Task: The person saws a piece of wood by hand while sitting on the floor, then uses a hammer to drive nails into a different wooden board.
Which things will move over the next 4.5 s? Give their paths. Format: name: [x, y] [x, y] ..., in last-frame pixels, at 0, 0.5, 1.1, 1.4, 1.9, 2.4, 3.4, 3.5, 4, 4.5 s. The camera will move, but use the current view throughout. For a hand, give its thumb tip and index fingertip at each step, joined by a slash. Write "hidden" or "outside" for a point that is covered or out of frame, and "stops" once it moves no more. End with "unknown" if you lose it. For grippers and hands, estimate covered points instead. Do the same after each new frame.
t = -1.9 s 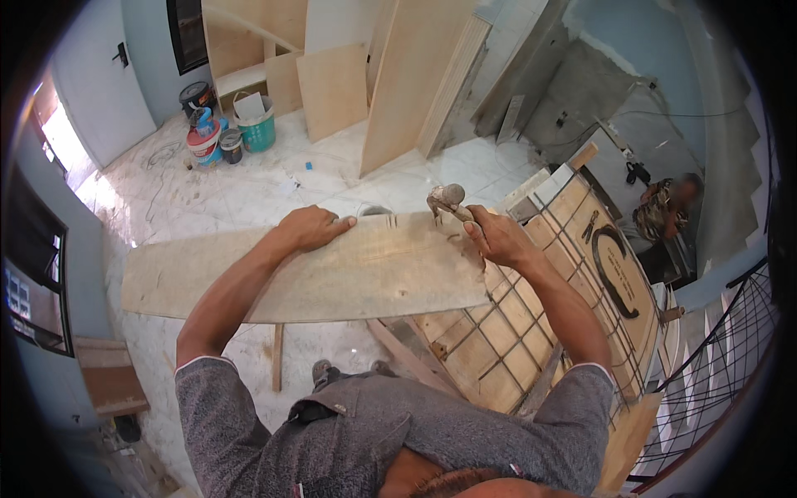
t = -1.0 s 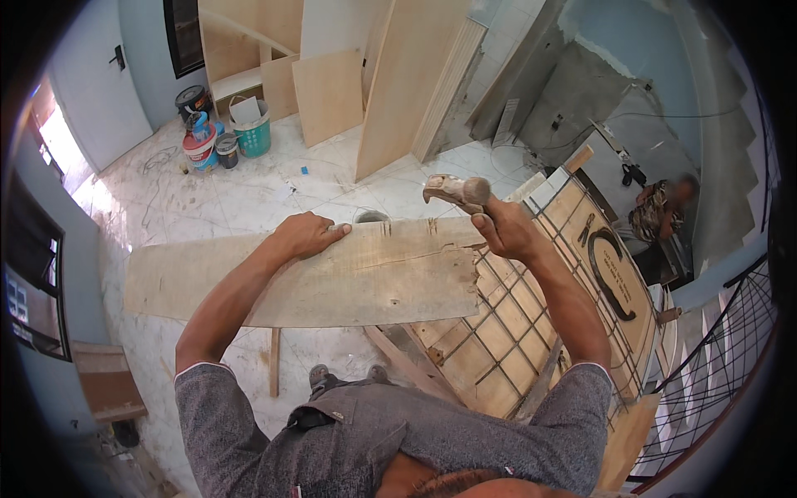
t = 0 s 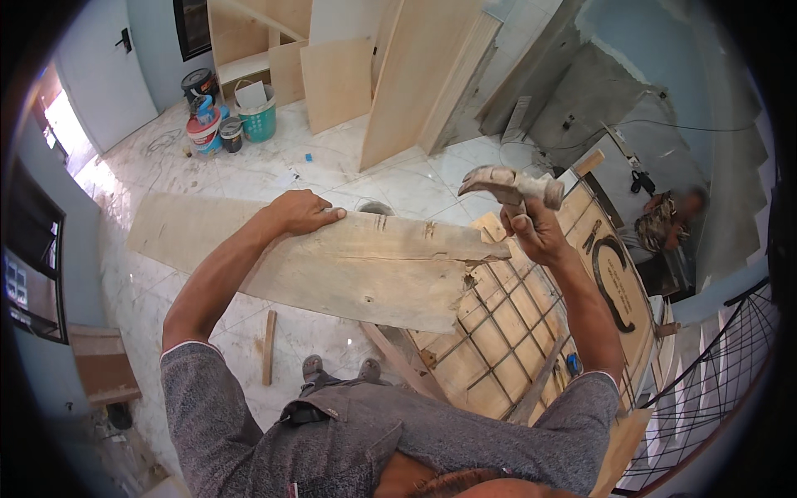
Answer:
cracked, cement-stained wooden board: [319, 260] [318, 264] [318, 266] [321, 269] [318, 269] [325, 270] [332, 273] [333, 274] [351, 281] [357, 282]
claw hammer with wooden handle: [517, 210] [475, 214] [491, 204] [477, 208] [488, 206] [468, 224] [473, 200] [488, 190] [475, 222] [478, 227]
left hand: [342, 215]/[324, 218] [336, 216]/[318, 219] [336, 218]/[318, 220] [337, 221]/[321, 220] [336, 222]/[320, 222] [340, 221]/[322, 222] [349, 226]/[330, 229] [353, 226]/[333, 230] [394, 232]/[362, 239] [396, 233]/[366, 239]
right hand: [506, 220]/[501, 212] [476, 215]/[469, 214] [482, 209]/[466, 204] [476, 214]/[473, 212] [481, 210]/[482, 209] [469, 220]/[475, 218] [482, 202]/[489, 216] [491, 194]/[495, 209] [478, 228]/[484, 229] [478, 234]/[485, 228]

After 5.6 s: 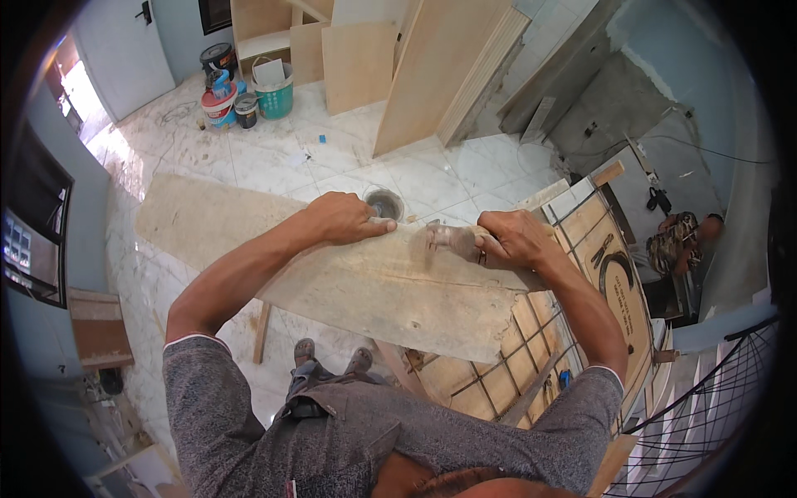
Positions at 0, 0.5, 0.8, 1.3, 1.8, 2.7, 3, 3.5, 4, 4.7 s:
cracked, cement-stained wooden board: [346, 274] [346, 272] [345, 271] [346, 271] [374, 266] [340, 249] [351, 256] [354, 262] stops
claw hammer with wooden handle: [474, 238] [482, 244] [472, 238] [497, 211] [523, 225] [507, 250] [508, 233] [494, 231] [492, 223] [473, 235]
left hand: [392, 230]/[363, 230] [392, 227]/[362, 229] [392, 227]/[362, 231] [392, 228]/[363, 231] [440, 230]/[407, 213] [379, 197]/[344, 199] [393, 205]/[363, 206] [395, 208]/[362, 211] [397, 208]/[364, 211] [396, 211]/[357, 214]
right hand: [475, 241]/[491, 235] [479, 242]/[488, 237] [477, 242]/[485, 233] [485, 220]/[494, 217] [510, 238]/[534, 235] [496, 265]/[513, 254] [490, 247]/[504, 247] [493, 238]/[499, 232] [491, 237]/[496, 229] [479, 241]/[491, 235]

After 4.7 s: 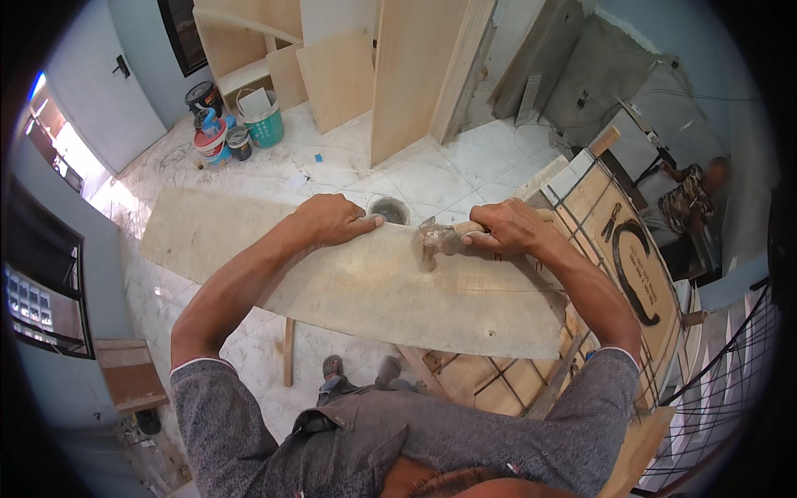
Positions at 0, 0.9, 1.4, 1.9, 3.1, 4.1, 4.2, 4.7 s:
cracked, cement-stained wooden board: [351, 278] [355, 282] [367, 284] [359, 275] [329, 295] [230, 325] [230, 322] [232, 310]
claw hammer with wooden handle: [463, 232] [480, 238] [476, 240] [480, 244] [532, 395] [470, 284] [434, 262] [279, 250]
left hand: [382, 221]/[348, 229] [379, 225]/[352, 233] [396, 226]/[365, 236] [377, 194]/[365, 203] [257, 289]/[241, 278] [222, 332]/[218, 324] [227, 332]/[224, 325] [248, 320]/[245, 311]
right hand: [470, 237]/[483, 228] [474, 237]/[482, 231] [473, 249]/[495, 239] [476, 254]/[498, 247] [524, 389]/[520, 390] [452, 248]/[467, 173] [396, 232]/[420, 157] [228, 234]/[253, 180]

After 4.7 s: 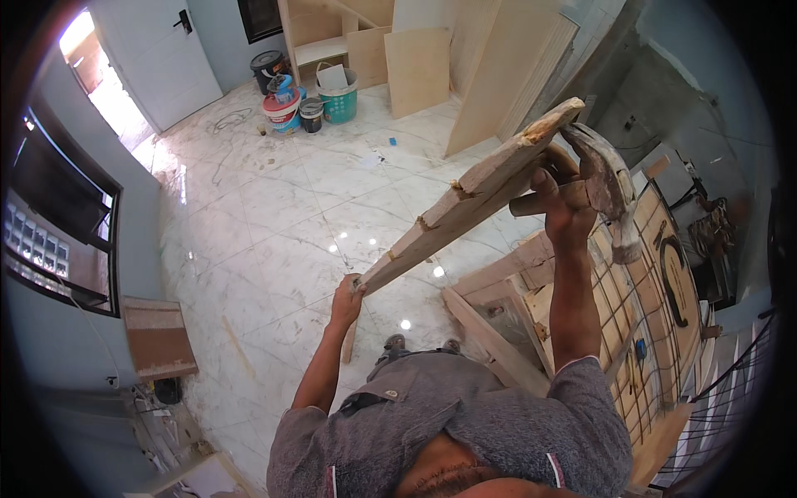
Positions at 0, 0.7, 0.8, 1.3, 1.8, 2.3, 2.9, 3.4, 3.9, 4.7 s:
cracked, cement-stained wooden board: [396, 264] [478, 235] [473, 240] [490, 210] [483, 183] [469, 247] [561, 290] [569, 271] [562, 264] [561, 266]
claw hammer with wooden handle: [583, 193] [632, 183] [639, 193] [655, 291] [550, 358] [533, 354] [637, 355] [642, 282] [623, 235] [628, 238]
left hand: [364, 285]/[356, 276] [444, 203]/[458, 185] [486, 197]/[490, 183] [483, 169]/[479, 162] [457, 115]/[454, 112] [396, 140]/[405, 140] [506, 222]/[513, 220] [531, 233]/[542, 242] [520, 240]/[537, 246] [521, 246]/[536, 250]
right hand: [531, 173]/[544, 140] [567, 168]/[559, 122] [571, 176]/[565, 128] [642, 266]/[647, 248] [535, 347]/[539, 342] [519, 355]/[534, 340] [627, 357]/[632, 349] [629, 286]/[634, 281] [611, 242]/[611, 235] [609, 240]/[609, 223]

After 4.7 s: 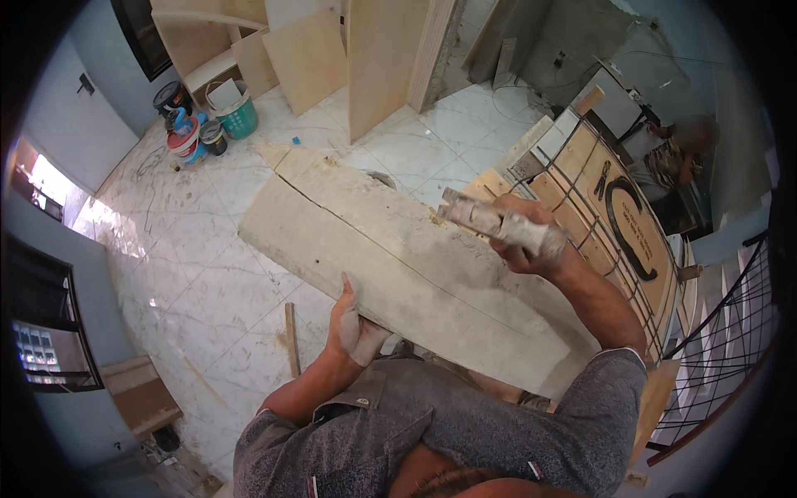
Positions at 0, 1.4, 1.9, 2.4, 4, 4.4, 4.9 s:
cracked, cement-stained wooden board: [417, 281] [450, 305] [455, 305] hidden [451, 306] [457, 307] [461, 307]
claw hammer with wooden handle: [511, 230] [492, 215] [516, 222] [523, 237] [532, 228] [530, 238] [495, 238]
left hand: [345, 274]/[383, 266] [406, 309]/[438, 305] [408, 311]/[441, 303] unknown
right hand: [475, 240]/[473, 214] [475, 229]/[479, 207] [490, 240]/[487, 220] [483, 250]/[488, 215] [495, 244]/[496, 217] [495, 247]/[493, 222] [487, 248]/[485, 224]

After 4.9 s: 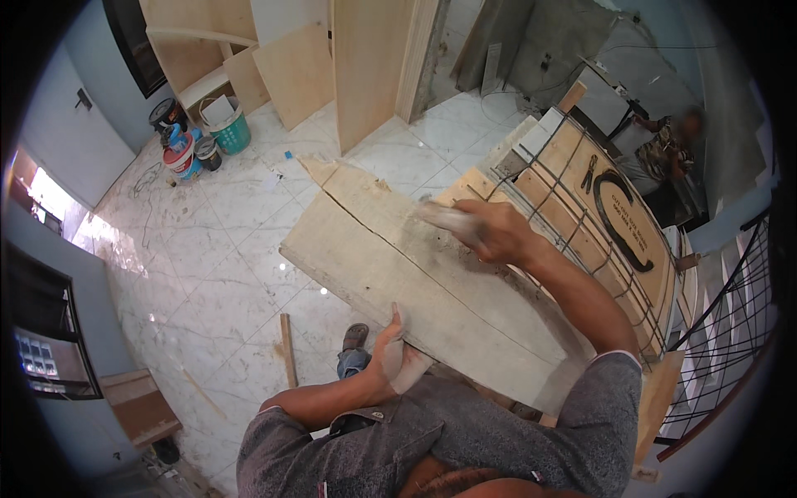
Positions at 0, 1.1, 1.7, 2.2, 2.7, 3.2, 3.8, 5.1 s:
cracked, cement-stained wooden board: [441, 299] [441, 300] [436, 293] [390, 291] [334, 279] [314, 269] [252, 276] [262, 292]
claw hammer with wooden handle: [468, 225] [478, 219] [520, 207] [444, 207] [328, 226] [336, 267] [305, 298] [496, 370]
left hand: [395, 303]/[433, 298] [397, 308]/[430, 302] [379, 321]/[414, 299] [321, 313]/[369, 293] [280, 305]/[314, 278] [255, 298]/[287, 266] [188, 242]/[192, 209] [216, 247]/[207, 228]
right hand: [461, 236]/[457, 212] [463, 229]/[462, 215] [486, 226]/[486, 195] [372, 258]/[397, 188] [307, 250]/[329, 224] [272, 253]/[297, 225] [284, 307]/[299, 283] [496, 357]/[509, 352]

